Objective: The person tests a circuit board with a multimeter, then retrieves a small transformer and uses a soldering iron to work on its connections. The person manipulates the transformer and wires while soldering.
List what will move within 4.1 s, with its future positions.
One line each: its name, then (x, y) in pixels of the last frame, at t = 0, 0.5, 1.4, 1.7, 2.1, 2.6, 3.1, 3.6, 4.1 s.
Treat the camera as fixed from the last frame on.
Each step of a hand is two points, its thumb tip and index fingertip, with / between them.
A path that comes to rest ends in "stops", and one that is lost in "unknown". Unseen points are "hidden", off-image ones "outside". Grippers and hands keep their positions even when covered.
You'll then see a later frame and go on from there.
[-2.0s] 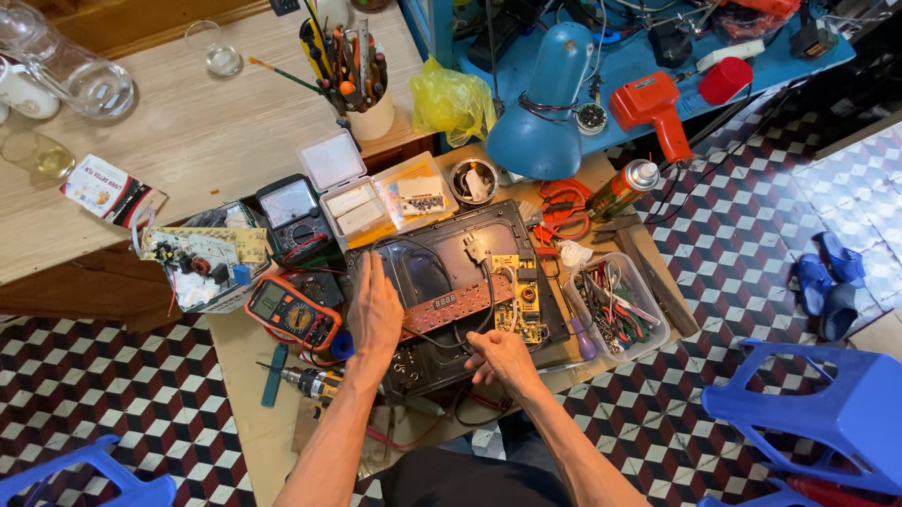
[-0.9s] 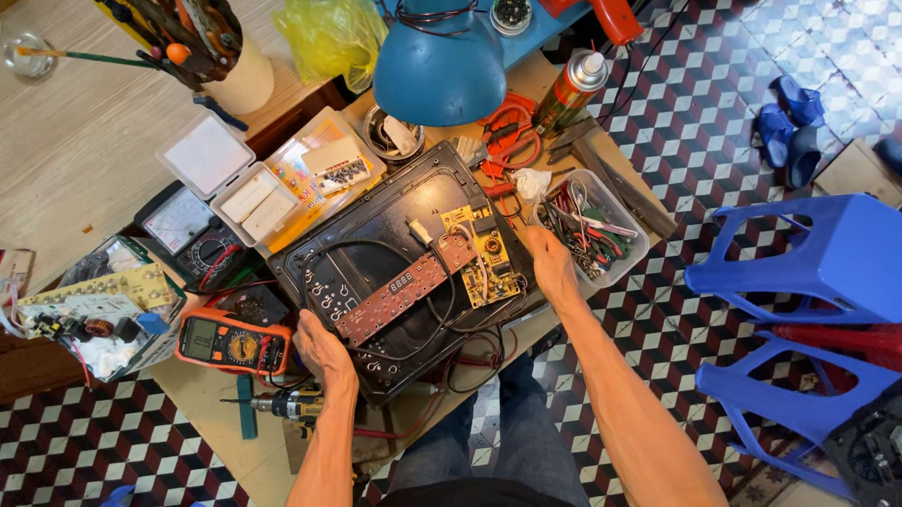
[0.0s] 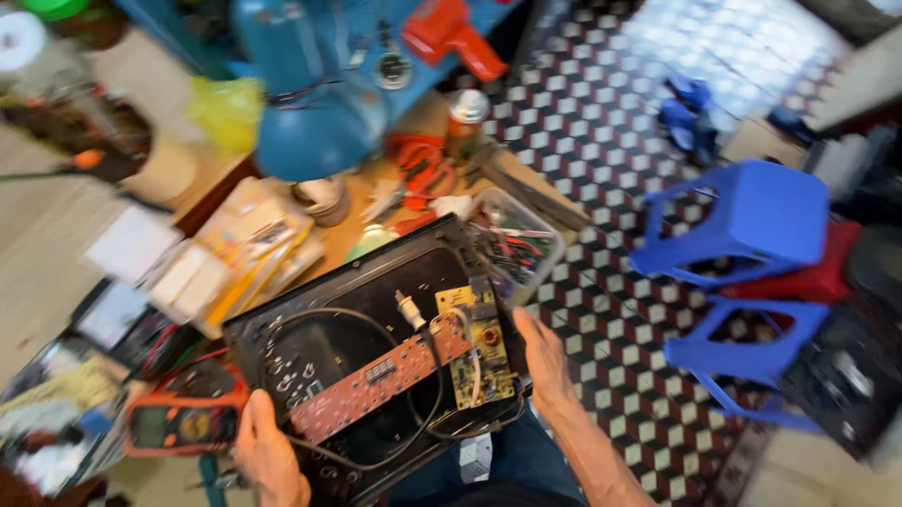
black cooktop casing with circuit boards and cord: (378, 363) (559, 363) (887, 385) outside outside outside hidden hidden hidden
left hand: (259, 399)/(261, 394) (451, 315)/(450, 312) (863, 262)/(838, 258) outside outside outside (786, 287)/(784, 281) (900, 214)/outside (384, 1)/outside
right hand: (523, 314)/(512, 312) (703, 428)/(669, 423) outside/(857, 498) outside/(858, 499) (879, 495)/(863, 494) (819, 472)/(805, 472) (683, 289)/(681, 272) (526, 170)/(518, 121) (433, 51)/(441, 31)

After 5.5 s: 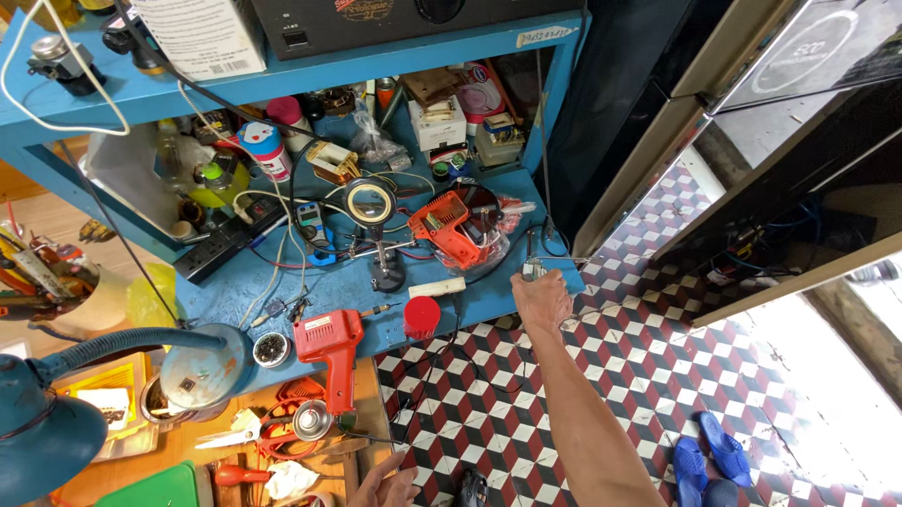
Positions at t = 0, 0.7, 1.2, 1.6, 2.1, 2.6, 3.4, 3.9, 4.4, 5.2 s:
small transformer with copper prongs: (533, 270) (540, 362) outside outside outside outside outside outside outside outside
metal locking forceps: (564, 258) (570, 314) (491, 408) outside outside outside outside outside outside outside
left hand: (404, 466)/(394, 459) (500, 419)/(483, 394) (467, 490)/(452, 455) outside outside outside outside outside outside outside
right hand: (517, 276)/(552, 279) (516, 359)/(549, 354) (447, 493)/(484, 471) outside outside outside outside outside outside outside

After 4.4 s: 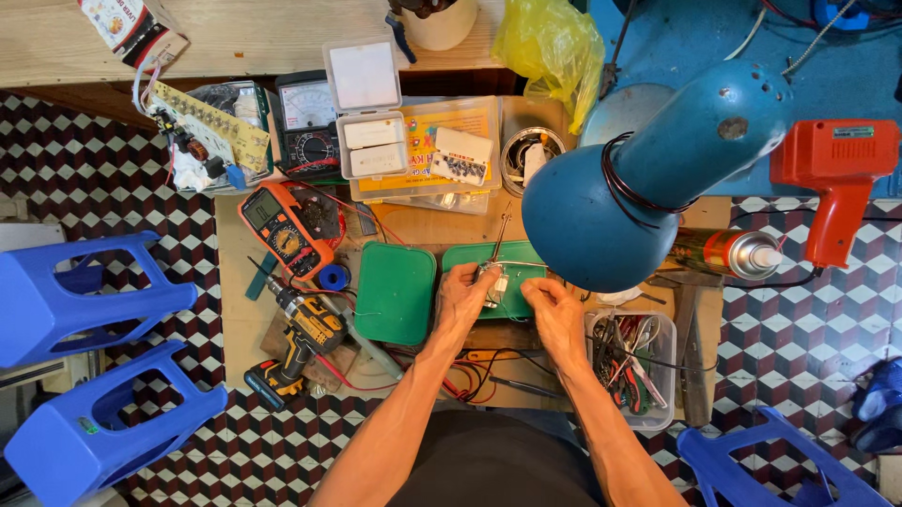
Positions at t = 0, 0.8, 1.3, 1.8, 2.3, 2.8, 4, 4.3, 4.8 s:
metal locking forceps: (524, 263) (533, 265) (538, 267) (537, 276) (524, 275) (539, 282) (538, 287) (538, 287) (544, 270)
right hand: (527, 286)/(524, 284) (509, 277)/(508, 273) (604, 279)/(597, 264) (631, 219)/(610, 216) (636, 205)/(611, 215) (628, 227)/(605, 231) (638, 242)/(614, 236) (632, 248)/(611, 239) (595, 286)/(586, 264)

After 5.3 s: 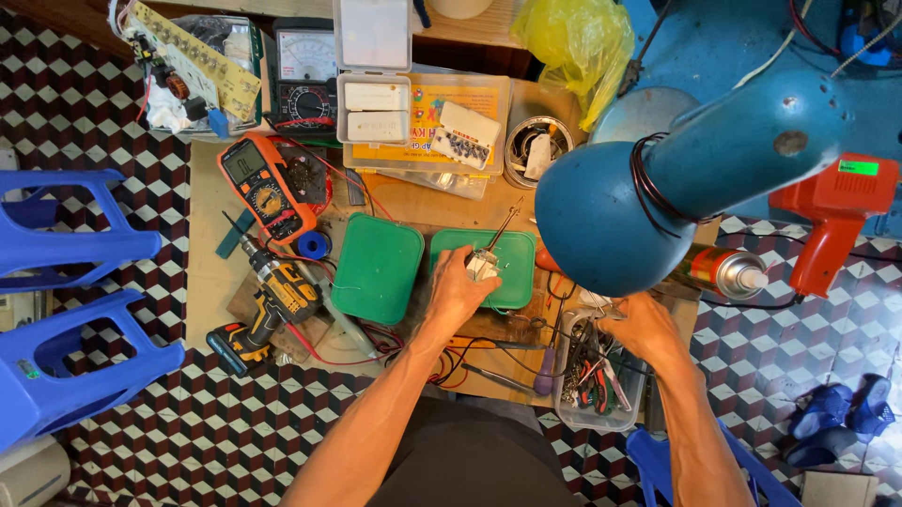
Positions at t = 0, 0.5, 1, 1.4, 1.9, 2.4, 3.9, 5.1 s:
small transformer with copper prongs: (482, 265) (486, 269) (498, 306) (498, 315) (504, 318) (507, 317) (508, 316) (501, 290)
metal locking forceps: (592, 307) (594, 275) stops
left hand: (499, 281)/(470, 246) (501, 285)/(474, 249) (513, 329)/(486, 275) (513, 334)/(484, 289) (518, 339)/(499, 294) (520, 340)/(500, 292) (527, 337)/(496, 292) (521, 299)/(488, 276)
right hand: (597, 321)/(619, 300) (570, 304)/(571, 303) (506, 341)/(521, 320) (506, 347)/(517, 331) (513, 348)/(522, 334) (513, 346)/(522, 332) (516, 342)/(532, 326) (512, 315)/(521, 276)

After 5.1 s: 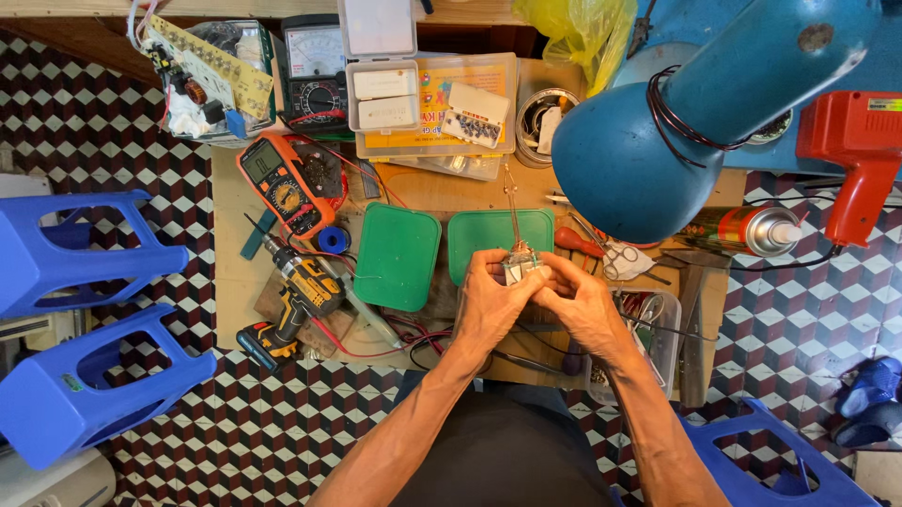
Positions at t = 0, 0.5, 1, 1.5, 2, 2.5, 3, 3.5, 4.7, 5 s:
small transformer with copper prongs: (520, 268) (542, 273) (554, 272) (557, 271) (546, 269) (543, 272) (537, 270) stops
left hand: (542, 272)/(506, 256) (532, 252)/(535, 262) (548, 252)/(543, 256) (554, 254)/(545, 255) (541, 248)/(536, 253) (461, 245)/(468, 229) (524, 283)/(515, 247) (552, 286)/(533, 232) (553, 282)/(522, 234) (551, 280)/(525, 237)
right hand: (534, 291)/(538, 255) (547, 287)/(547, 260) (558, 291)/(567, 254) (557, 293)/(568, 248) (545, 289)/(555, 248) (547, 292)/(554, 256) (541, 295)/(548, 256) (535, 290)/(557, 251) (565, 290)/(575, 266) (563, 290)/(569, 276)

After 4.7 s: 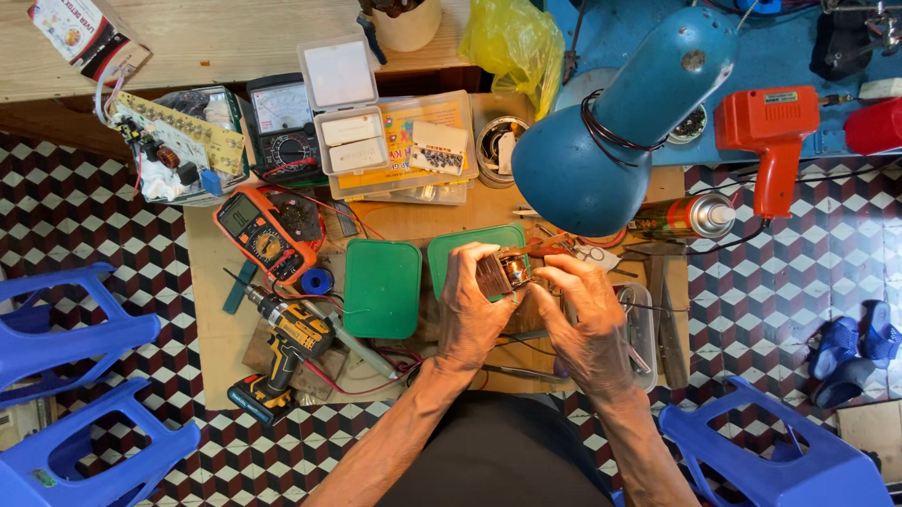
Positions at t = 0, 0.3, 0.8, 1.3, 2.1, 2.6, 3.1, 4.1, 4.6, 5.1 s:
small transformer with copper prongs: (503, 273) (504, 275) (507, 276) (493, 263) (516, 270) (516, 274) (522, 298) (518, 290) stops
left hand: (526, 288)/(491, 248) (524, 286)/(494, 250) (519, 288)/(498, 247) (524, 274)/(480, 245) (526, 261)/(519, 256) (530, 268)/(511, 262) (521, 333)/(524, 261) (535, 323)/(516, 260) (533, 319)/(518, 267) (526, 309)/(514, 257)
right hand: (537, 293)/(543, 270) (536, 293)/(539, 279) (540, 292)/(536, 285) (543, 301)/(552, 276) (536, 300)/(525, 280) (538, 297)/(528, 293) (559, 309)/(529, 299) (589, 301)/(575, 298) (554, 286)/(546, 283) (547, 287)/(538, 288)

